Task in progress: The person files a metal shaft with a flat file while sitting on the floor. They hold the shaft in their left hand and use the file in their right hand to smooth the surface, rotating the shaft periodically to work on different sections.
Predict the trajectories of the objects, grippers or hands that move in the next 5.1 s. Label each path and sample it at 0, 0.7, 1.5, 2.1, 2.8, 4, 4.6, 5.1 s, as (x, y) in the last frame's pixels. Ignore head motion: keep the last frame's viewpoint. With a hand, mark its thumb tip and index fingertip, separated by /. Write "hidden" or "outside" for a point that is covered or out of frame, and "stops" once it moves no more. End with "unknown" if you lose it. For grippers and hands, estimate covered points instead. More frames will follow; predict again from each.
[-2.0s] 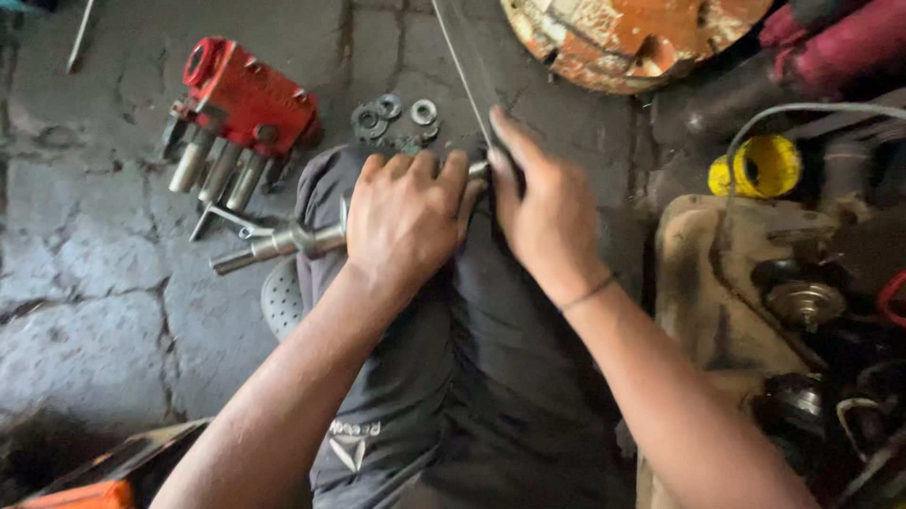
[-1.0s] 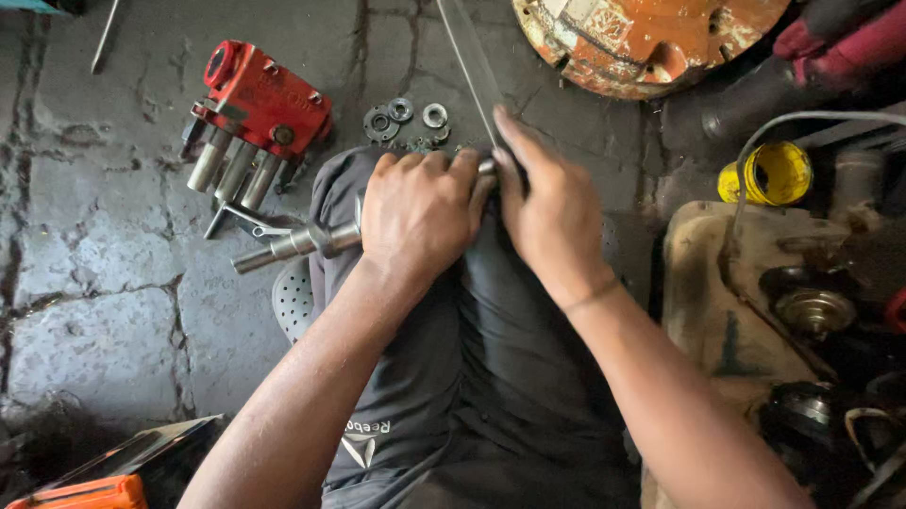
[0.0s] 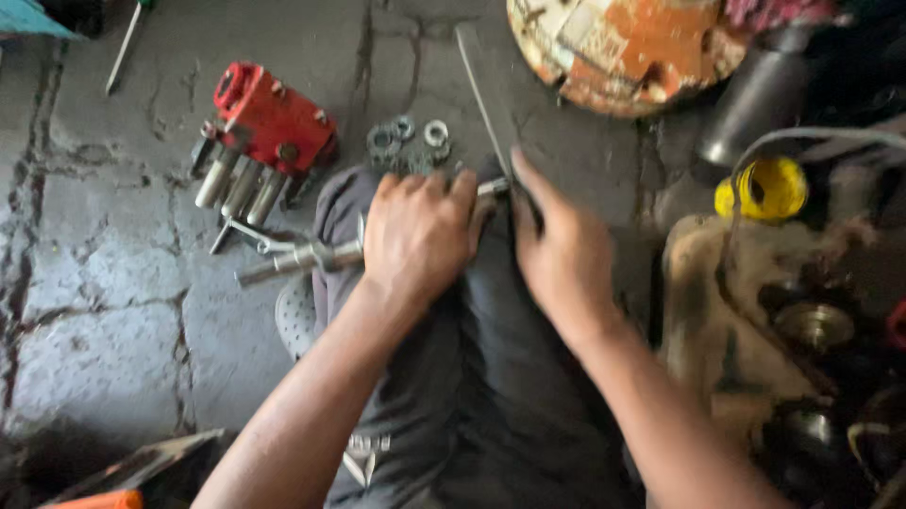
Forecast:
flat metal file: (521, 187) (537, 276) (527, 247) (543, 291) (537, 174) (539, 188) (675, 219) (696, 237)
left hand: (489, 206)/(467, 194) (487, 208)/(463, 195) (485, 213)/(461, 203) (486, 211)/(463, 195) (489, 229)/(469, 202) (493, 242)/(475, 205) (492, 240)/(474, 210) (495, 248)/(479, 213)
right hand: (521, 205)/(522, 161) (514, 277)/(521, 222) (518, 252)/(522, 205) (526, 273)/(533, 225) (527, 171)/(540, 127) (512, 219)/(519, 199) (660, 177)/(636, 170) (582, 247)/(589, 224)

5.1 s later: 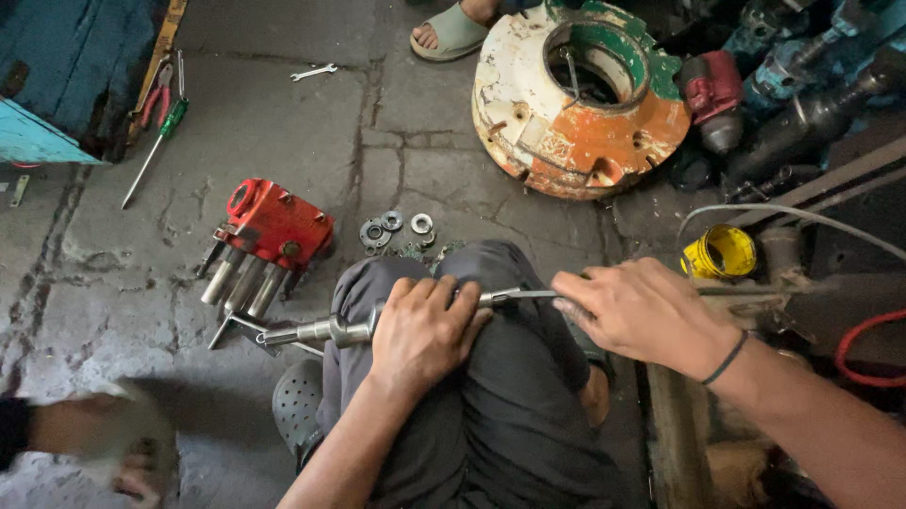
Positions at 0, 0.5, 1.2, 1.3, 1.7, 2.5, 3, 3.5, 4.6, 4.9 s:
flat metal file: (651, 294) (661, 283) (589, 299) (565, 293) (539, 281) (533, 290) (533, 284) (579, 287) (699, 271) (683, 267)
right hand: (560, 309)/(564, 289) (570, 307)/(569, 288) (555, 316)/(555, 291) (528, 316)/(530, 278) (496, 295)/(500, 292) (497, 302)/(494, 292) (504, 300)/(500, 290) (549, 296)/(545, 281) (828, 225)/(780, 259) (817, 215)/(743, 252)

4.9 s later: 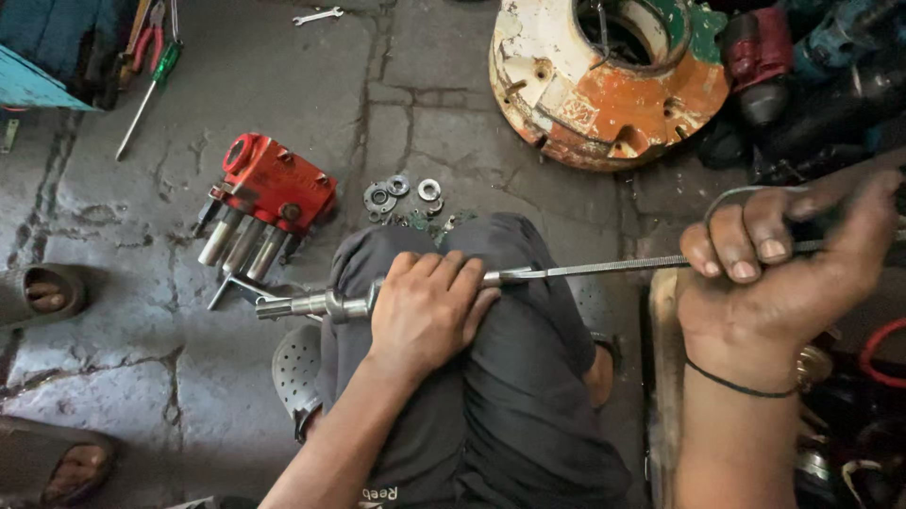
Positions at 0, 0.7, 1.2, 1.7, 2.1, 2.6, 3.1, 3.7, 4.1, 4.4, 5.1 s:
stepped steel shaft: (389, 298) (385, 304) (386, 303) (384, 302) (388, 304) (383, 303) (384, 300) (377, 309) (377, 319) (389, 316) (379, 292)
flat metal file: (722, 257) (814, 248) (755, 218) (728, 220) (737, 203) (583, 314) (579, 331) (539, 335) (523, 301) (532, 299) (530, 292)
left hand: (496, 295)/(477, 266) (493, 299)/(473, 272) (494, 297)/(474, 271) (494, 297)/(474, 267) (493, 295)/(475, 269) (491, 278)/(468, 262) (489, 275)/(459, 259) (509, 298)/(457, 271) (486, 307)/(463, 273) (472, 305)/(470, 259) (504, 281)/(462, 265)
right hand: (893, 208)/(796, 245) outside/(773, 226) (806, 176)/(718, 226) (767, 180)/(694, 224) (686, 180)/(674, 203) (571, 313)/(578, 257) (563, 337)/(580, 303) (527, 353)/(548, 286) (519, 321)/(538, 268) (519, 309)/(538, 250) (522, 308)/(534, 247)

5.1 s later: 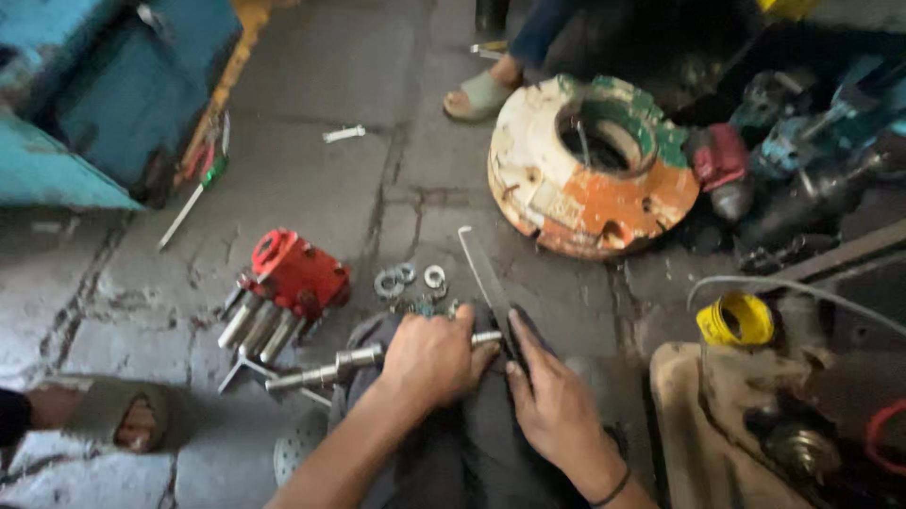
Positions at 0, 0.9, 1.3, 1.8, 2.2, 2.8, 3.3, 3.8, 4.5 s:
flat metal file: (518, 356) (520, 332) (508, 323) (499, 301) (504, 325) (500, 316) (494, 315) (503, 315) (561, 378)
left hand: (495, 346)/(459, 332) (490, 337)/(460, 322) (487, 336)/(460, 320) (485, 331)/(453, 316) (484, 335)/(453, 314) (482, 331)/(453, 314) (482, 332)/(454, 313) (484, 334)/(455, 314) (491, 327)/(455, 310)
right hand: (512, 371)/(521, 316) (519, 352)/(526, 310) (503, 335)/(513, 288) (494, 329)/(501, 280) (502, 346)/(510, 299) (499, 336)/(503, 291) (493, 330)/(499, 285) (499, 329)/(507, 281) (555, 393)/(571, 353)

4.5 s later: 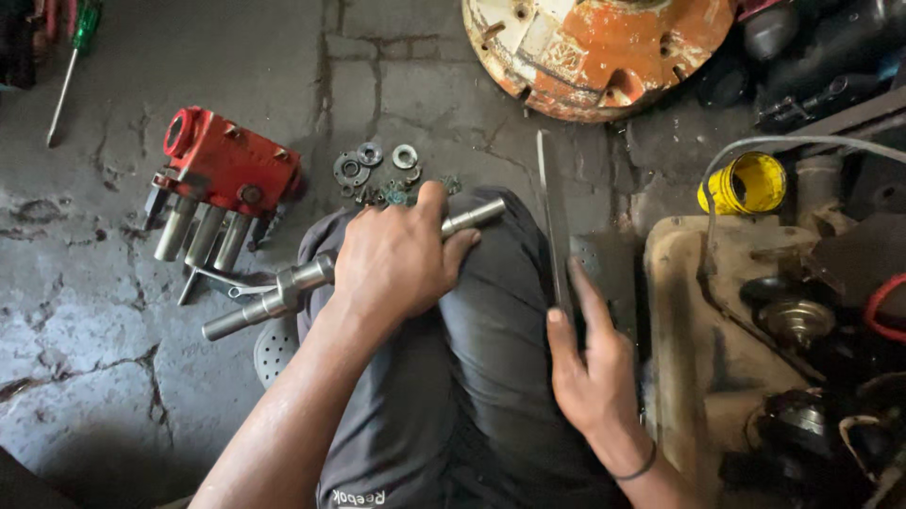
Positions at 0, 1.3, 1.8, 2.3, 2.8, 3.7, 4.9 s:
stepped steel shaft: (351, 266) (336, 267) (336, 271) (338, 275) (336, 270) (339, 278) (329, 280)
flat metal file: (562, 290) (482, 226) (489, 227) (489, 222) (480, 215) (495, 265) (472, 213)
left hand: (475, 235)/(427, 217) (459, 245)/(430, 218) (459, 242)/(429, 218) (459, 241)/(427, 219) (457, 240)/(426, 225) (450, 238)/(427, 232) (455, 246)/(419, 230)
right hand: (554, 308)/(574, 260) (483, 248)/(482, 194) (487, 241)/(490, 186) (487, 235)/(490, 180) (479, 227)/(481, 177) (490, 285)/(491, 223) (467, 228)/(466, 172)

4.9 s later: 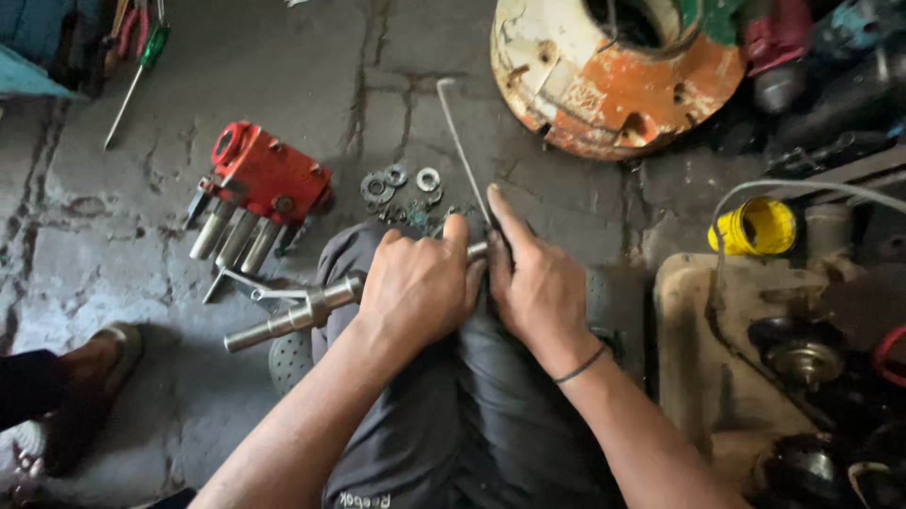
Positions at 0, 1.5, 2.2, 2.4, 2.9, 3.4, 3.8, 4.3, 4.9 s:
flat metal file: (498, 238) (490, 230) (521, 298) (496, 241) (506, 261) (506, 274) (523, 301) (527, 312) (522, 302)
left hand: (480, 267)/(449, 250) (471, 257)/(444, 259) (476, 260)/(449, 256) (475, 259)/(449, 251) (480, 261)/(450, 247) (479, 258)/(452, 257) (472, 271)/(458, 262) stops
right hand: (493, 251)/(496, 200) (485, 251)/(482, 200) (515, 322)/(516, 266) (496, 268)/(499, 217) (505, 287)/(506, 238) (501, 297)/(506, 246) (512, 322)/(515, 270) (517, 337)/(519, 283) (519, 331)/(524, 280)

